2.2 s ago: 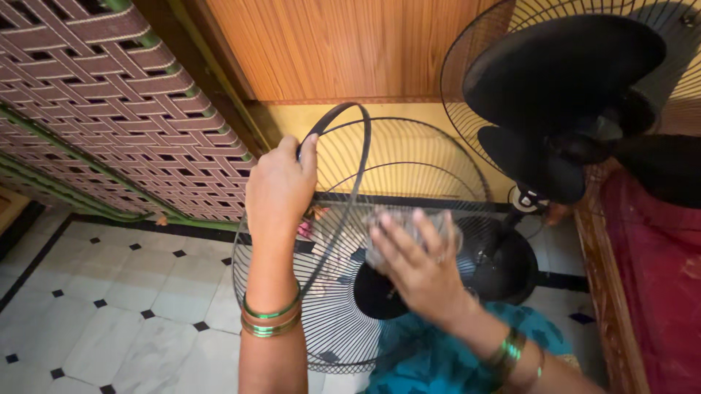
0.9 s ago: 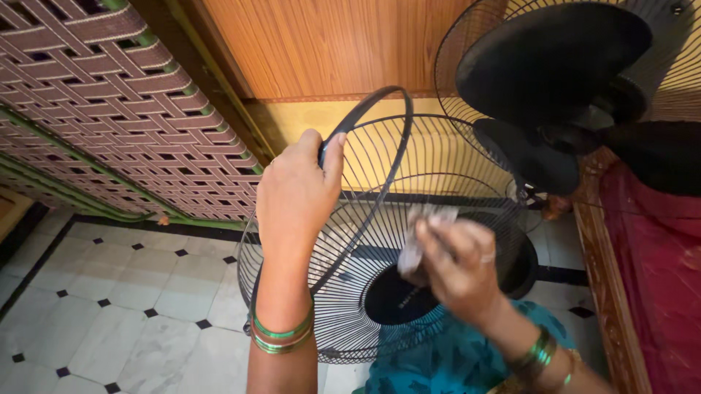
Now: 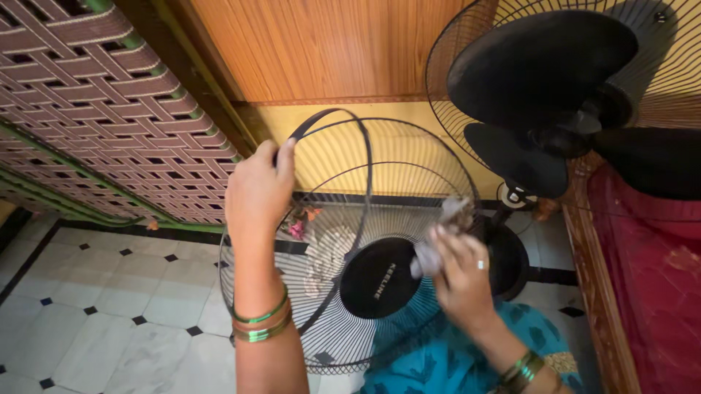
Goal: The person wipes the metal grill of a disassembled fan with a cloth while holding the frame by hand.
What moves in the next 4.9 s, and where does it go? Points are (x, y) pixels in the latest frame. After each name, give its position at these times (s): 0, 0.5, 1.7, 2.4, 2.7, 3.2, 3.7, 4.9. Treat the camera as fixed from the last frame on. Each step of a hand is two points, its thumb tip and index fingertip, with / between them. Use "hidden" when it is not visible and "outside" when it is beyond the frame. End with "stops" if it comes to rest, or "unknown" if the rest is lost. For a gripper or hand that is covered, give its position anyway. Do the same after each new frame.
black wire fan grill with rim ring: (353, 243) (373, 244) (378, 234) (376, 228) (379, 226) (373, 229) (384, 235) (383, 237)
crumpled grey cloth: (441, 235) (379, 182) (440, 230) (389, 261) (420, 272) (408, 323) (423, 169) (425, 171)
left hand: (290, 139)/(277, 160) (325, 142)/(304, 166) (353, 120)/(332, 140) (344, 118)/(324, 140) (343, 118)/(321, 137) (331, 125)/(313, 140) (355, 126)/(331, 145) (322, 160)/(305, 178)
right hand: (436, 269)/(429, 238) (351, 192)/(346, 157) (446, 228)/(447, 212) (393, 279)/(390, 263) (423, 290)/(418, 274) (404, 333)/(396, 321) (430, 146)/(429, 136) (417, 145)/(411, 127)

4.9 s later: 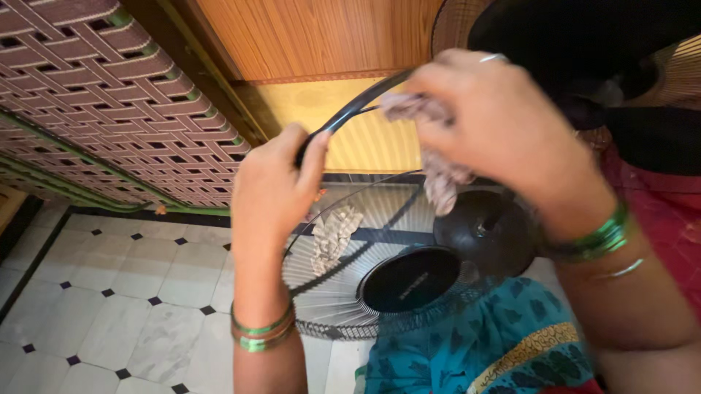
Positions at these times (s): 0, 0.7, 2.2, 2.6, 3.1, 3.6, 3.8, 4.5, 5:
black wire fan grill with rim ring: (389, 219) (405, 230) (413, 250) (412, 220) (374, 206) (385, 231) (392, 239) (381, 234) (393, 226)
crumpled grey cloth: (433, 148) (454, 144) (454, 201) (537, 162) (523, 218) (487, 161) (445, 177) (510, 278) (562, 127)
left hand: (323, 139)/(305, 158) (297, 156)/(285, 175) (345, 190)/(314, 208) (321, 147)/(308, 170) (224, 156)/(231, 178) (338, 136)/(311, 168) (345, 159)/(314, 181) (276, 143)/(271, 161) (323, 116)/(305, 141)
right hand: (424, 119)/(417, 100) (395, 148)/(387, 123) (439, 186)/(452, 175) (534, 141)/(517, 142) (534, 179)/(513, 178) (459, 140)/(445, 123) (430, 166)/(415, 150) (524, 251)/(503, 243) (597, 125)/(594, 90)

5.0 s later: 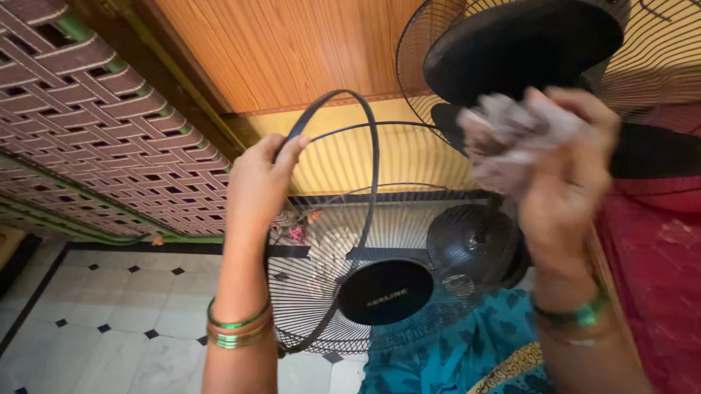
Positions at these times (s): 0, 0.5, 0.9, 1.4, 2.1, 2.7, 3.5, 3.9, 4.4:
black wire fan grill with rim ring: (375, 239) (360, 244) (375, 242) (370, 238) stops
crumpled grey cloth: (513, 140) (418, 245) (429, 104) (423, 246) (440, 146) (435, 117) (440, 135) (462, 151) (457, 162)
left hand: (303, 140)/(288, 163) (309, 134)/(294, 154) (354, 134)/(334, 153) (336, 127)/(320, 149) (336, 134)/(321, 153) (323, 137)/(302, 159) (316, 139)/(299, 156) (317, 144)/(300, 160) (312, 138)/(293, 159)
right hand: (542, 137)/(535, 106) (402, 279)/(391, 248) (442, 116)/(442, 84) (417, 264)/(409, 246) (431, 178)/(434, 168) (436, 135)/(437, 114) (451, 158)/(450, 141) (452, 184)/(459, 156) (460, 180)/(463, 165)

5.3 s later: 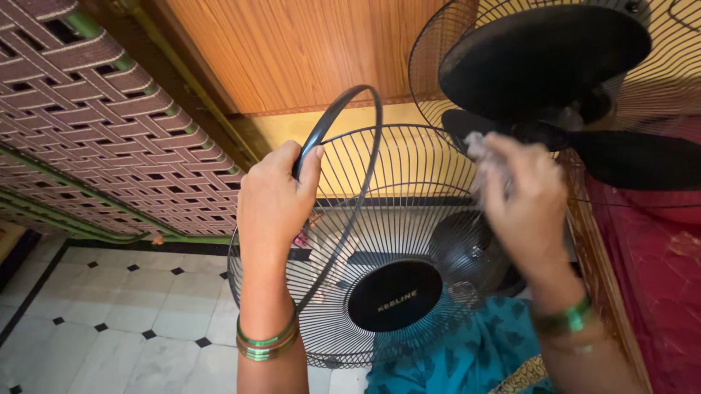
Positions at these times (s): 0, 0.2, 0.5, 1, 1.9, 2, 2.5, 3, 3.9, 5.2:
crumpled grey cloth: (482, 159) (480, 149) (409, 265) (473, 150) (432, 195) (412, 238) (400, 250) (407, 323) (374, 328) (425, 233)
left hand: (319, 148)/(299, 168) (316, 151)/(297, 171) (308, 146)/(290, 166) (318, 150)/(299, 166) (330, 144)/(310, 160) (326, 138)/(308, 155) (348, 131)/(328, 143) (333, 132)/(317, 145) (334, 135)/(317, 151) (352, 135)/(333, 150)
right hand: (490, 169)/(490, 144) (478, 163)/(481, 152) (403, 283)/(407, 270) (473, 160)/(475, 152) (421, 219)/(421, 196) (403, 265)/(400, 239) (404, 268)/(395, 252) (415, 348)/(398, 330) (383, 348)/(369, 331) (439, 225)/(437, 210)

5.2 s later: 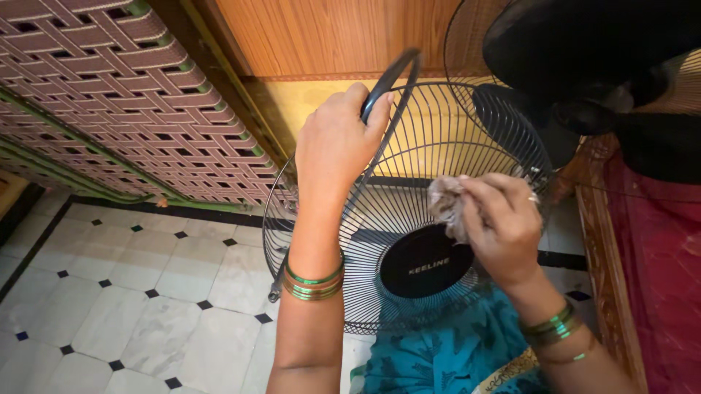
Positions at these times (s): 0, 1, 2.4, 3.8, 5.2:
black wire fan grill with rim ring: (405, 210) (399, 217) (396, 216) (383, 213) (399, 218)
crumpled grey cloth: (451, 204) (440, 108) (440, 116) (410, 229) (482, 84)
left hand: (387, 94)/(363, 111) (381, 105)/(355, 122) (375, 104)/(350, 120) (331, 102)/(312, 121) (353, 120)/(331, 135)
right hand: (467, 196)/(468, 180) (428, 140)/(439, 101) (421, 163)/(436, 119) (406, 254)/(407, 224) (480, 104)/(491, 68)

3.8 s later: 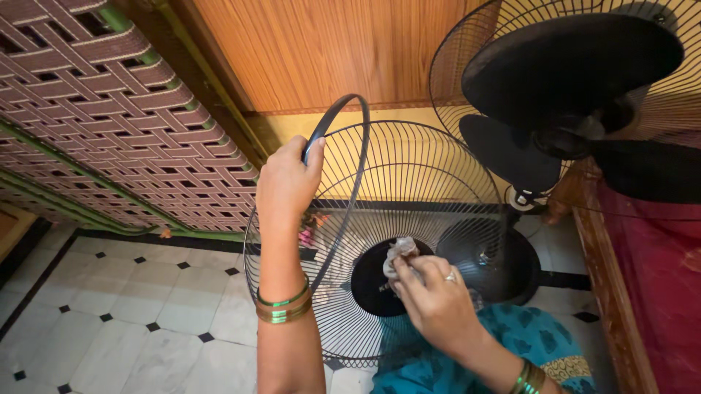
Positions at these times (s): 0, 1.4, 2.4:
black wire fan grill with rim ring: (375, 241) (387, 247) (425, 250)
crumpled grey cloth: (401, 256) (458, 119) (547, 198)
left hand: (321, 138)/(304, 155) (339, 157)/(321, 170) (379, 163)/(364, 160)
right hand: (398, 281)/(398, 252) (458, 138)/(465, 106) (544, 190)/(523, 179)

